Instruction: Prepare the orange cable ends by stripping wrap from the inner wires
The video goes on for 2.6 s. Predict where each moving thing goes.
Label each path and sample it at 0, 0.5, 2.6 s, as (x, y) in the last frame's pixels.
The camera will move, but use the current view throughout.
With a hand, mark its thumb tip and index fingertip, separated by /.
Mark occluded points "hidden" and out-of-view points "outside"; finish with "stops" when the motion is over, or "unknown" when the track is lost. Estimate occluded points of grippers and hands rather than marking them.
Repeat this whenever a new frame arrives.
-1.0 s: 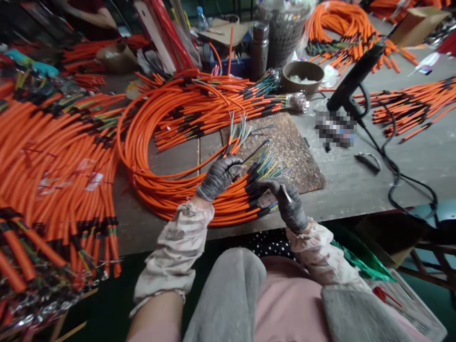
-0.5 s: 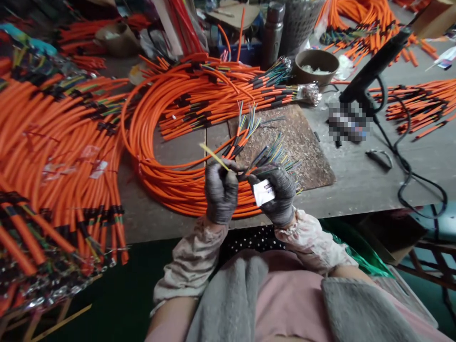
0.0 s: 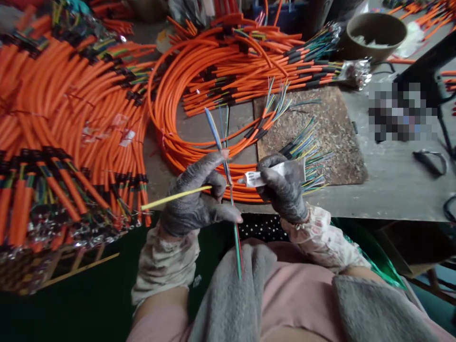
orange cable with exposed colored wires: (228, 181) (229, 171) (262, 115)
small white glue tube: (274, 174) (267, 200) (339, 180)
left hand: (245, 210)/(234, 152) (238, 163)/(235, 170) (264, 123)/(264, 121)
right hand: (269, 166)/(261, 168) (249, 193)/(247, 193) (338, 169)/(320, 170)

